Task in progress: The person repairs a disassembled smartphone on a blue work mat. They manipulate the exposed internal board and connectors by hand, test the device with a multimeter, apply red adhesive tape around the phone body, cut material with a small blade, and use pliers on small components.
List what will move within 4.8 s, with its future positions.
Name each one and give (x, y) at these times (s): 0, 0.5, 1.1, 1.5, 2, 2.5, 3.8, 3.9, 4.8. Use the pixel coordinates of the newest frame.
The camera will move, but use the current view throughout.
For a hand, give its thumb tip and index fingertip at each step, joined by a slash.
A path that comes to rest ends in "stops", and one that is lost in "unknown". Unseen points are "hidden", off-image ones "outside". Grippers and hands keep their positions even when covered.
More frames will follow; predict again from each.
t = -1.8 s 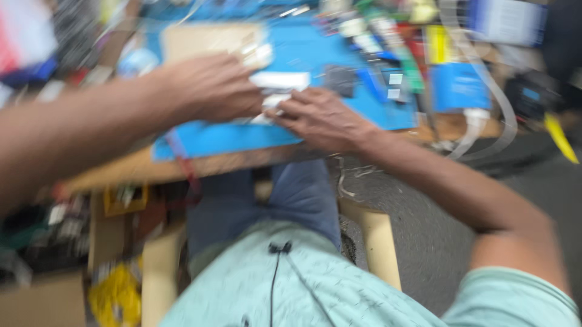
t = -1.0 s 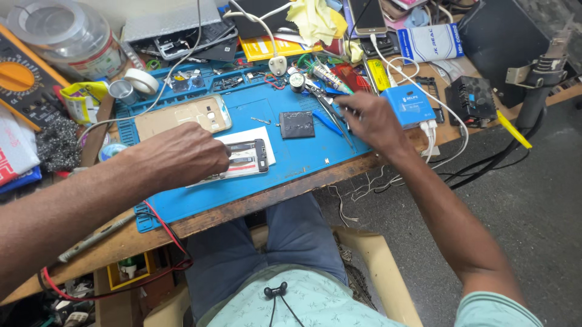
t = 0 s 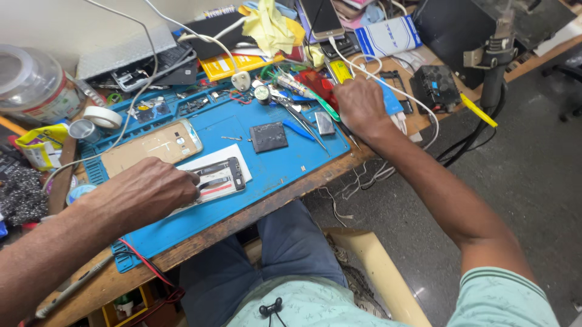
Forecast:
small scissors with one blue handle: (284, 102) (284, 102) (309, 91) (332, 71) (237, 201) (214, 201) (217, 199) (215, 201) (214, 195)
left hand: (182, 196)/(183, 194) (187, 194)/(180, 193) (182, 194)/(176, 195) (183, 195)/(175, 196) (191, 174)/(180, 175) (200, 173)/(187, 174) stops
right hand: (352, 97)/(349, 101) (322, 85)/(316, 73) (313, 104)/(310, 84) (341, 68)/(331, 54) (255, 222)/(245, 179) (230, 219)/(228, 180) (231, 217)/(233, 183) (227, 218)/(227, 180) (226, 210)/(224, 186)

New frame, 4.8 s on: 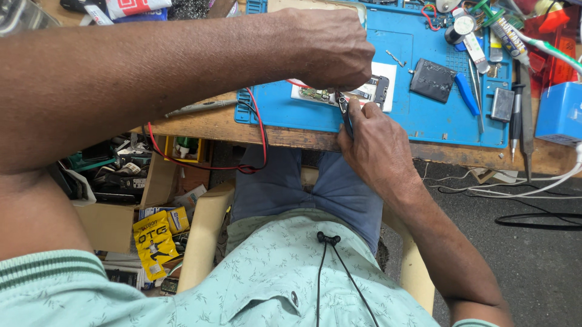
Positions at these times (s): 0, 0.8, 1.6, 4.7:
small scissors with one blue handle: (344, 105) (444, 88) (450, 89) (450, 89)
red adhesive tape roll: (300, 82) (285, 86) hidden hidden
left hand: (343, 72)/(329, 68) (322, 78)/(314, 78) (312, 89)/(316, 93) (309, 85)/(311, 87)
right hand: (342, 126)/(354, 103) (428, 110)/(455, 83) (455, 102)/(467, 79) unknown

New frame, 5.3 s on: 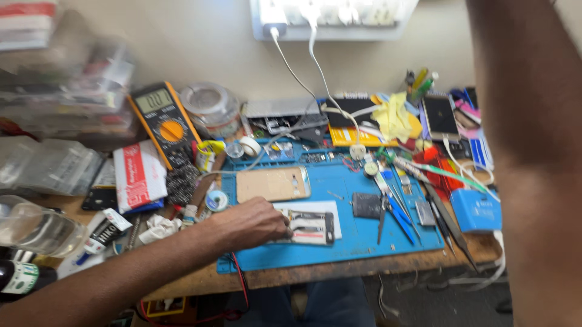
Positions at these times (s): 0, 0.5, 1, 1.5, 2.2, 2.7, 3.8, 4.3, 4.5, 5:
yellow cloth: (393, 118) (393, 118) (393, 118) (393, 118) (393, 118) (393, 118) (391, 104) (394, 110) stops
left hand: (275, 233)/(279, 232) (280, 235)/(281, 234) (288, 245)/(284, 243) (297, 243)/(295, 241) (293, 240)/(288, 238) (280, 252)/(286, 243) (241, 248)/(266, 236) (252, 245)/(275, 229) (253, 242)/(278, 227) (259, 240)/(282, 226)

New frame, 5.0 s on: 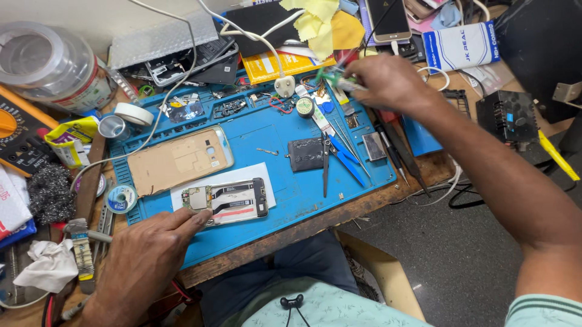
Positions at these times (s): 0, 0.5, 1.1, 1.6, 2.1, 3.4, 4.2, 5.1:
flux paste syringe with green plunger: (347, 84) (349, 99) (351, 119) stops
green and white toothbrush: (396, 91) (396, 91) (396, 91) (396, 91) (396, 91) (428, 65) (397, 51) (434, 75)
translucent red plastic piece: (386, 88) (386, 88) (386, 88) (386, 88) (382, 86) (423, 42) stops
left hand: (183, 237)/(209, 209) (185, 238)/(208, 210) (184, 238)/(202, 211) (181, 233)/(201, 207) (179, 238)/(200, 211) (185, 240)/(199, 213) (186, 235)/(202, 212) (196, 215)/(189, 201)
right hand: (350, 93)/(349, 76) (327, 107)/(308, 82) (392, 167)/(388, 147) (461, 85)/(456, 72) (395, 104)/(405, 78) (391, 101)/(381, 81) (393, 89)/(394, 82) (387, 155)/(390, 144)

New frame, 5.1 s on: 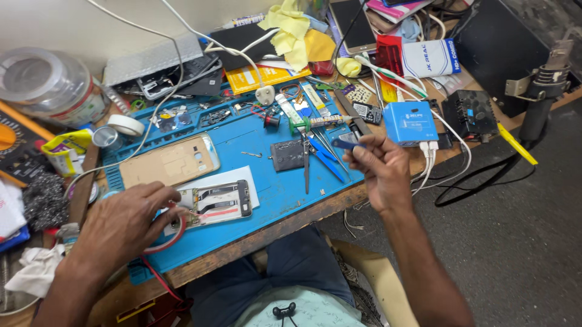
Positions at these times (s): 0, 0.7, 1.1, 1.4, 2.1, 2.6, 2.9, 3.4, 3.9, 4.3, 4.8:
red adhesive tape roll: (164, 227) (162, 202) stops
small blade with blue handle: (347, 145) (270, 215) (264, 243) (263, 259) (226, 219) (225, 218) (224, 220) (217, 224) (216, 227) (215, 228) (222, 230)
left hand: (182, 213)/(176, 201) (271, 235)/(270, 231) (259, 254)/(253, 253) (230, 271)/(226, 264) (188, 234)/(199, 218) (186, 234)/(194, 221) (183, 237)/(192, 221) (180, 238)/(188, 223) (179, 237)/(189, 221) (178, 238)/(187, 222) (178, 239)/(184, 224)
right hand: (358, 149)/(361, 139) (283, 221)/(288, 219) (276, 250)/(278, 241) (274, 264)/(259, 236) (224, 221)/(218, 209) (217, 218)/(211, 210) (213, 219)/(205, 212) (205, 222)/(199, 215) (204, 226)/(197, 216) stops

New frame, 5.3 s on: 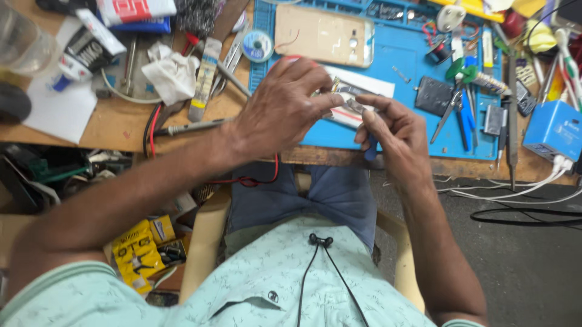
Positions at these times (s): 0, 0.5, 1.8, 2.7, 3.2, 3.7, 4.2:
small blade with blue handle: (369, 136) (361, 164) (357, 198) (347, 174) stops
left hand: (328, 115)/(339, 102) (364, 140)/(360, 142) (374, 176)/(381, 185) (352, 178)/(351, 182) stops
right hand: (365, 112)/(358, 100) (366, 153)/(365, 142) (392, 177)/(389, 167) (387, 176)/(376, 176) (385, 176)/(373, 176) (384, 175)/(375, 178) (382, 175)/(374, 180)

